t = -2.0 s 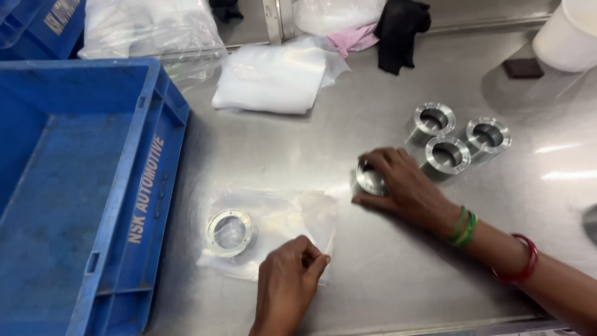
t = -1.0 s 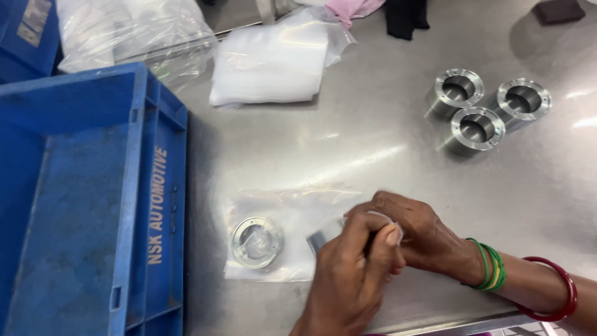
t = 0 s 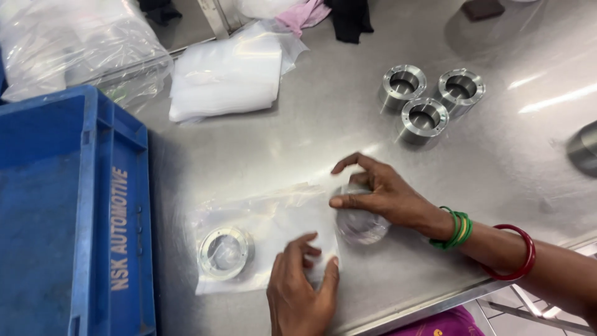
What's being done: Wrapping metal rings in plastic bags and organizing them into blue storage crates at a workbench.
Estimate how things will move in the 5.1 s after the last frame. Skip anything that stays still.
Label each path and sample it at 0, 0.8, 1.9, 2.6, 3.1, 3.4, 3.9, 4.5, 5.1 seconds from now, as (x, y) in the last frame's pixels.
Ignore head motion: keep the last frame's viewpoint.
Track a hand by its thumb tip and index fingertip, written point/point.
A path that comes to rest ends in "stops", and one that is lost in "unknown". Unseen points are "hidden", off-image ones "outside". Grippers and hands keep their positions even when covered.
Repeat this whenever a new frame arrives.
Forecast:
metal ring: (360, 217) (316, 131) stops
metal ring: (424, 121) (379, 146) (323, 235) (359, 217) (327, 158) stops
metal ring: (403, 87) (403, 87) (403, 87) (403, 87) (368, 91) (378, 145) (324, 240) (320, 245) (342, 209)
clear plastic bag: (360, 217) (316, 131) stops
clear plastic bag: (266, 238) (266, 237) (349, 220) (359, 217) (327, 158) stops
clear plastic bag: hidden hidden hidden (264, 240) (262, 248) (259, 249) (268, 244) (340, 233) (342, 210)
left hand: (337, 260)/(310, 229) (324, 246)/(313, 253) (338, 249)/(304, 200) (353, 251)/(328, 217) (324, 249)/(316, 253) (332, 252)/(317, 258) (297, 238)/(297, 252) (340, 267)/(308, 215) (343, 240)/(344, 233)
right hand: (337, 203)/(336, 176) (363, 180)/(371, 119) (345, 229)/(330, 215) (338, 215)/(336, 176) (345, 97)/(352, 76) (367, 170)/(366, 119) (323, 219)/(332, 197) (351, 233)/(345, 225) (335, 234)/(337, 188)

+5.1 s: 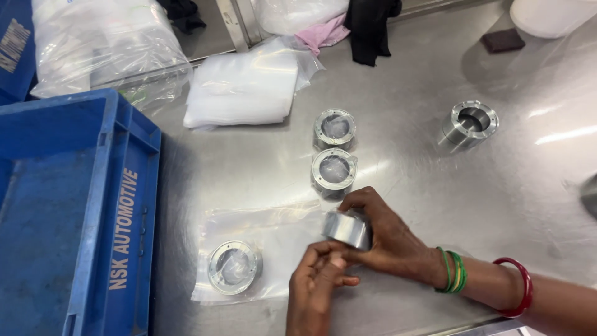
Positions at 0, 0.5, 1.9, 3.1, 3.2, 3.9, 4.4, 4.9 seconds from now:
metal ring: (334, 130) (334, 130) (334, 130) (334, 130) (334, 130) (335, 134) (327, 152) (322, 176)
metal ring: (333, 173) (333, 173) (333, 173) (333, 173) (333, 173) (345, 175) (287, 179) (303, 183)
metal ring: (347, 229) (383, 177) (392, 116) (392, 116) (392, 116) (344, 118) (334, 140) (338, 172)
metal ring: (470, 124) (470, 124) (289, 255) (355, 246) (358, 242) (335, 164) (269, 171) (283, 189)
clear plastic bag: (347, 229) (383, 177) (392, 116) (392, 116) (392, 116) hidden hidden hidden
left hand: (343, 258)/(344, 251) (332, 275)/(324, 251) (323, 244)/(330, 253) (373, 273)/(343, 204) (371, 264)/(349, 194) (353, 193)/(332, 140) (290, 190)/(262, 154) (307, 220)/(291, 154)
right hand: (335, 251)/(343, 206) (392, 161)/(393, 145) (317, 274)/(314, 227) (335, 247)/(328, 218) (355, 231)/(338, 196) (348, 145)/(328, 117) (342, 161)/(321, 139) (330, 211)/(304, 152)

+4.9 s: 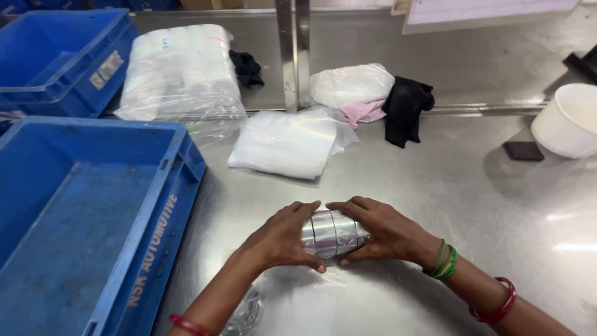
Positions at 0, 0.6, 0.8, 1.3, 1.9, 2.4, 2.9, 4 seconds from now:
metal ring: (343, 231) (104, 280) outside outside hidden hidden hidden hidden
metal ring: (323, 234) (71, 290) outside outside hidden hidden hidden hidden
metal ring: (361, 231) (106, 288) outside outside hidden hidden hidden hidden
metal ring: (307, 236) (76, 284) outside outside hidden hidden hidden hidden
metal ring: hidden hidden hidden hidden hidden outside (467, 272) (335, 329)
left hand: (321, 272)/(316, 205) (88, 317)/(85, 243) outside outside/(93, 333) (88, 300)/(97, 258) unknown
right hand: (345, 267)/(329, 205) (145, 304)/(99, 236) outside outside (265, 228)/(270, 215) (595, 292)/outside (431, 292)/(450, 247) outside/(347, 287)

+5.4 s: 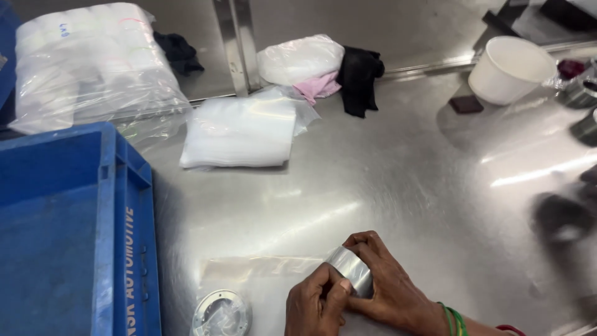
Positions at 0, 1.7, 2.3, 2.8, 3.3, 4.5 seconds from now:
metal ring: (349, 271) (287, 207) stops
metal ring: hidden hidden (489, 198) (479, 206) (470, 214) (283, 284)
black cloth: (360, 79) (425, 207) (408, 271) (353, 122) (367, 93) (367, 93)
left hand: (346, 286)/(332, 296) (325, 313)/(320, 293) (325, 313)/(314, 299) unknown
right hand: (337, 297)/(343, 258) (448, 140)/(440, 130) (392, 303)/(376, 253) (349, 116)/(333, 103) (436, 212)/(429, 166) (325, 313)/(318, 263)

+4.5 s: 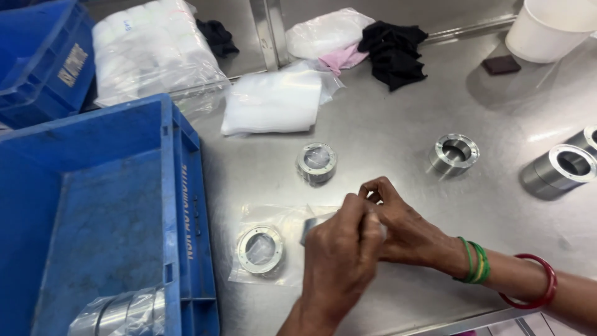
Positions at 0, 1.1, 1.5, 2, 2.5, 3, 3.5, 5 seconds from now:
metal ring: (260, 250) (260, 250) (260, 250) (260, 250) (260, 250) (260, 250) (260, 250) (330, 150)
metal ring: (317, 163) (317, 163) (317, 163) (317, 163) (317, 163) (317, 163) (317, 163) (337, 160)
metal ring: (317, 230) (390, 214) (374, 196) (380, 161) (380, 161) (380, 161) (380, 161) (369, 173)
metal ring: (453, 155) (453, 155) (453, 155) (404, 208) (344, 235) (356, 239) (367, 243) (375, 160)
left hand: (362, 214)/(362, 224) (367, 268)/(341, 235) (344, 257)/(332, 256) (348, 245)/(339, 258) (325, 231)/(321, 245) (372, 220)/(378, 239) (360, 262)/(352, 243) (345, 180)/(334, 143)
right hand: (356, 260)/(349, 217) (381, 222)/(388, 189) (372, 185)/(372, 178) (395, 229)/(394, 184) (353, 219)/(352, 209) (368, 250)/(362, 220) (396, 265)/(388, 268) (382, 195)/(362, 158)

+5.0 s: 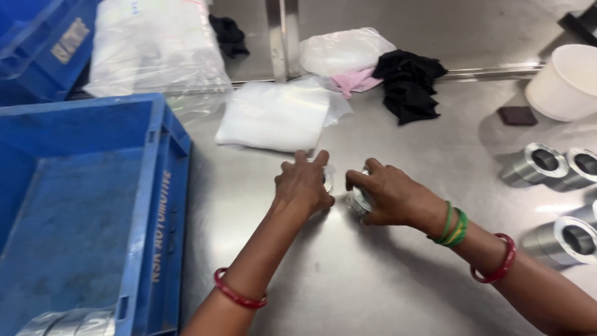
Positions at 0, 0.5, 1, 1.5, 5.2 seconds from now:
metal ring: (317, 175) (304, 275) (190, 296) outside hidden
metal ring: (324, 185) (325, 270) (210, 287) outside hidden
metal ring: (354, 203) (348, 265) (219, 286) outside hidden
metal ring: (363, 193) (366, 273) outside outside hidden
left hand: (329, 207)/(324, 165) (328, 312)/(320, 237) outside/(169, 267) outside (238, 273)/(250, 263)
right hand: (365, 229)/(350, 186) (355, 305)/(329, 232) (239, 303)/(203, 246) outside (308, 113)/(318, 107)

